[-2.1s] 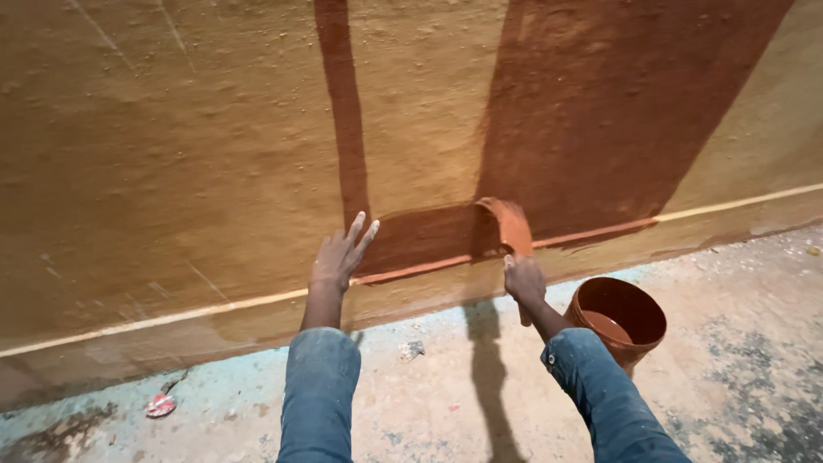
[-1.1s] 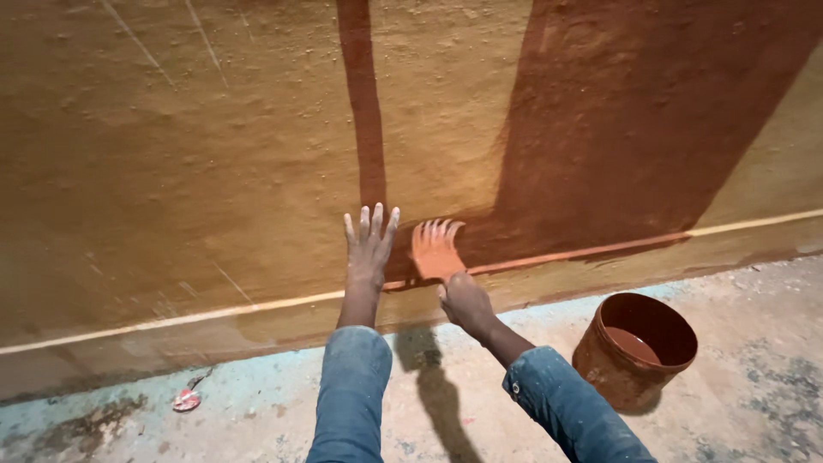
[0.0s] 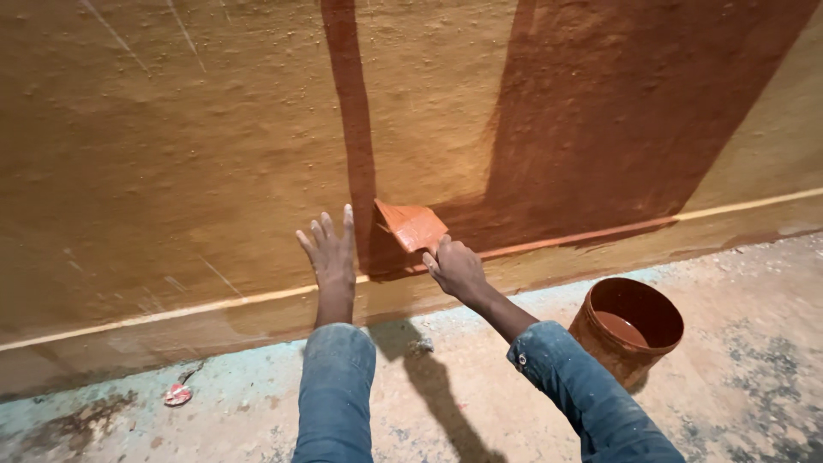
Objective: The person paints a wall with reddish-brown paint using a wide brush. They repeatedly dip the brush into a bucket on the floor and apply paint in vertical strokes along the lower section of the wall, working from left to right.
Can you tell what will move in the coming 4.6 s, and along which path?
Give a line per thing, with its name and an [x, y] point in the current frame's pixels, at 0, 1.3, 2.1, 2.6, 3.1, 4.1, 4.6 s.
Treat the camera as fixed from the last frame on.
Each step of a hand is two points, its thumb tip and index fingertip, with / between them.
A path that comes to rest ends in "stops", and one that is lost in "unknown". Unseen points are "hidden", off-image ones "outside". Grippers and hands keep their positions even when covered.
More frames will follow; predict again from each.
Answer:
wide paint brush: [418, 230] [405, 263] [410, 196] [425, 109] [405, 210] [419, 113] [389, 190]
left hand: [334, 262]/[346, 209] [364, 280]/[370, 216] [362, 281]/[373, 217] [381, 282]/[382, 212] [358, 264]/[371, 209] [385, 208]/[371, 156] [377, 232]/[370, 188]
right hand: [424, 254]/[445, 252] [420, 294]/[432, 305] [416, 213]/[424, 237] [427, 150]/[434, 176] [414, 237]/[422, 252] [431, 167]/[442, 175] [403, 240]/[409, 237]

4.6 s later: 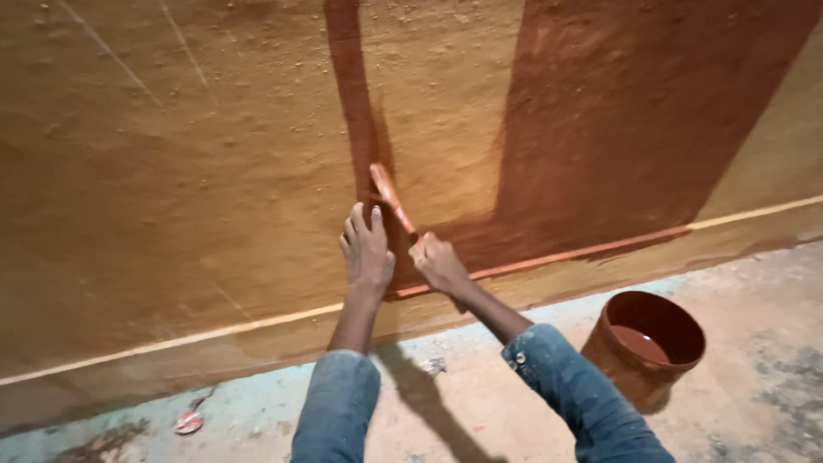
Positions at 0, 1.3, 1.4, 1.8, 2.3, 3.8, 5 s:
wide paint brush: [395, 206] [466, 230] [491, 229] [556, 239] [420, 287] [450, 254] [519, 225]
left hand: [383, 249]/[374, 206] [392, 240]/[382, 233] [394, 246]/[385, 245] [398, 250]/[391, 249] [393, 242]/[379, 205] [388, 284]/[391, 228] [372, 274]/[385, 230]
right hand: [410, 256]/[417, 254] [481, 246]/[499, 241] [504, 246]/[523, 244] [537, 262]/[543, 268] [443, 318]/[444, 311] [478, 284]/[475, 277] [502, 266]/[530, 257]

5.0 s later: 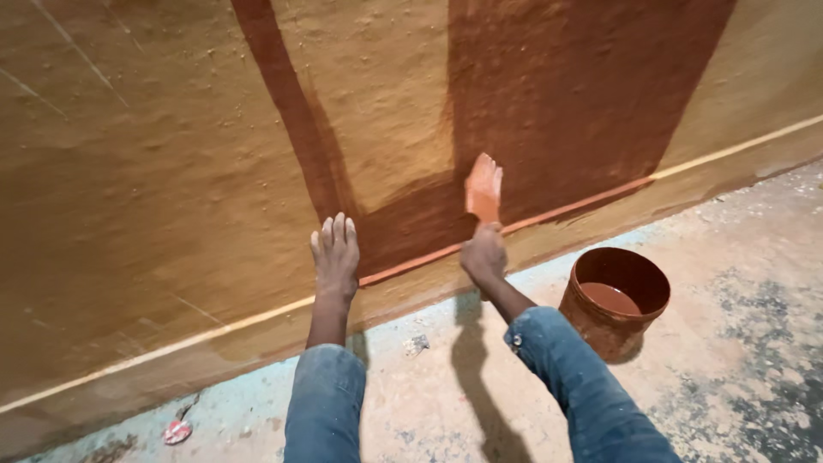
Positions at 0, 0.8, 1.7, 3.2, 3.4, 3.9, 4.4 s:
wide paint brush: [485, 197] [381, 255] [504, 168] [644, 267] [628, 269] [637, 271] [710, 261]
reddish-brown paint bucket: [613, 300] [613, 300] [613, 300] [664, 228] [667, 220] [663, 220] [654, 222]
left hand: [342, 262]/[349, 216] [321, 276]/[308, 217] [346, 273]/[348, 216] [597, 293]/[583, 262] [610, 295]/[591, 257] [621, 295]/[596, 258] [612, 293]/[589, 262]
right hand: [472, 240]/[498, 228] [407, 283]/[412, 269] [483, 207]/[480, 218] [676, 264]/[674, 263] [648, 270]/[650, 270] [661, 266]/[661, 264] [757, 263]/[736, 269]

